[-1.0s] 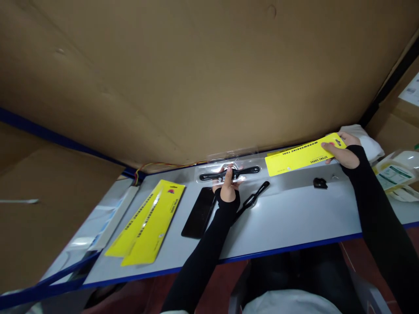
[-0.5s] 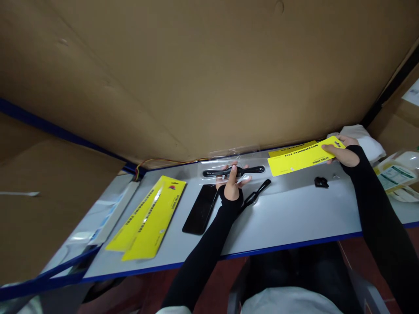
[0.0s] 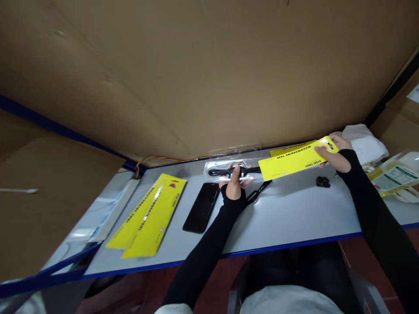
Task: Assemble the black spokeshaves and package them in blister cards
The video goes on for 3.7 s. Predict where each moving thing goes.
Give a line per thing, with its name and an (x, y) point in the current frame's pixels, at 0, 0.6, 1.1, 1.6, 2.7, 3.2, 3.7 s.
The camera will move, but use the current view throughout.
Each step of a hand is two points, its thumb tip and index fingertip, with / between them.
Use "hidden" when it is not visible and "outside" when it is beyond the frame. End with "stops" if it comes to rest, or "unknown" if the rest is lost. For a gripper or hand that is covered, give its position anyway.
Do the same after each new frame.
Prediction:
yellow backing card: (298, 159) (310, 156) (293, 161) (276, 167) (256, 178) (238, 181) (166, 205)
left hand: (240, 164)/(230, 165) (239, 163)/(231, 165) (240, 163)/(231, 165) (235, 163)/(232, 166) (259, 172)/(260, 165) (225, 162)/(230, 163) (183, 188)/(169, 193)
right hand: (314, 148)/(325, 143) (322, 147)/(334, 142) unknown

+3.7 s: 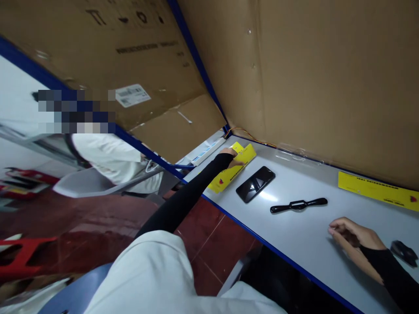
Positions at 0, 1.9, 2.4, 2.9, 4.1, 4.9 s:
yellow backing card: (234, 168) (243, 171) stops
black spokeshave body: (299, 205) (303, 202) (318, 195) (320, 203) (332, 213) (327, 209)
flat steel blade: hidden hidden (370, 218) hidden (336, 208) (329, 210)
left hand: (248, 163)/(239, 161) (307, 205)/(307, 203) (328, 196)/(329, 193) (330, 202)/(325, 195) (339, 212)/(336, 206) (334, 208)/(330, 202)
right hand: (330, 232)/(330, 233) (390, 241)/(390, 237) (364, 214)/(370, 216) unknown

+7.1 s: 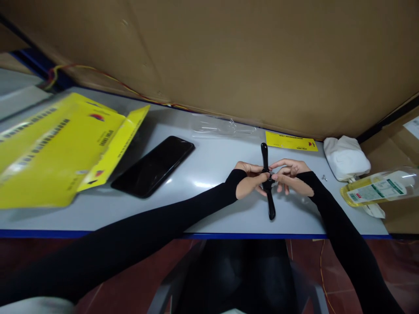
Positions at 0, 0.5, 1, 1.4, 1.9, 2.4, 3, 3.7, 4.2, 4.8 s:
small silver screw: (325, 178) (325, 178) (325, 178) (320, 175) (273, 173) (266, 175) (267, 173) (264, 173) stops
left hand: (275, 176)/(274, 173) (272, 174)/(271, 172) (272, 172)/(265, 171) (270, 171)/(264, 169) (272, 172)/(269, 171) (268, 171)/(269, 171) (266, 170)/(267, 171) (265, 168)/(267, 169) (267, 167)/(267, 169) (268, 171)/(269, 172)
right hand: (269, 179)/(269, 171) (268, 175)/(265, 169) (320, 171)/(322, 165) (321, 180)/(319, 178) (271, 174)/(275, 174) (267, 177)/(272, 177) (270, 174)/(276, 186) (270, 180)/(270, 175) (271, 176)/(270, 176) (267, 180)/(267, 176)

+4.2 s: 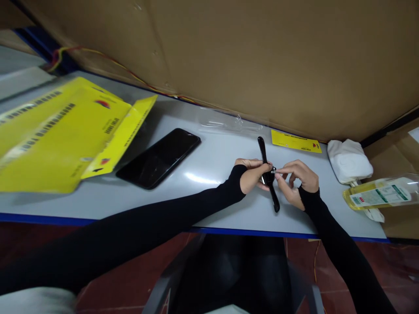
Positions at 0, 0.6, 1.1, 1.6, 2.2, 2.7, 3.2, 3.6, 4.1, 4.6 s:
small silver screw: (274, 172) (274, 175) (274, 173) (273, 176) (274, 176) (275, 178) (275, 176) (274, 178) (271, 178) (284, 170)
right hand: (278, 174)/(278, 174) (274, 178)/(274, 175) (270, 177)/(281, 183) (276, 181)/(271, 170) (275, 179)/(277, 181) (272, 183)/(279, 185) (268, 184)/(278, 178) (264, 184)/(277, 186) (267, 187)/(269, 182) (279, 175)/(287, 171)

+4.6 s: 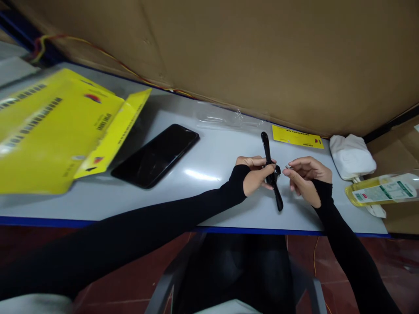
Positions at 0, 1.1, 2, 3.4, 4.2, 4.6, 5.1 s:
black blade cap: (276, 172) (274, 174) stops
small silver screw: (287, 167) (277, 173) stops
right hand: (282, 172)/(289, 168) (276, 181)/(279, 175) (277, 177)/(280, 175) (279, 176)/(285, 185) (273, 179)/(276, 175) (272, 182)/(284, 187) (280, 182)/(290, 187)

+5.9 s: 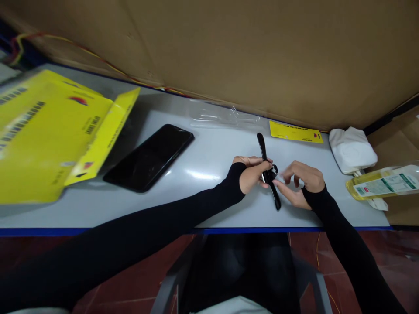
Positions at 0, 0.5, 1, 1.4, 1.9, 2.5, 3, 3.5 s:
right hand: (276, 180)/(286, 184) (274, 178)/(287, 180) (275, 183)/(291, 192) (274, 178)/(290, 184) (275, 181)/(279, 179) (275, 181)/(279, 186) (276, 182)/(282, 187) (277, 179)/(276, 174)

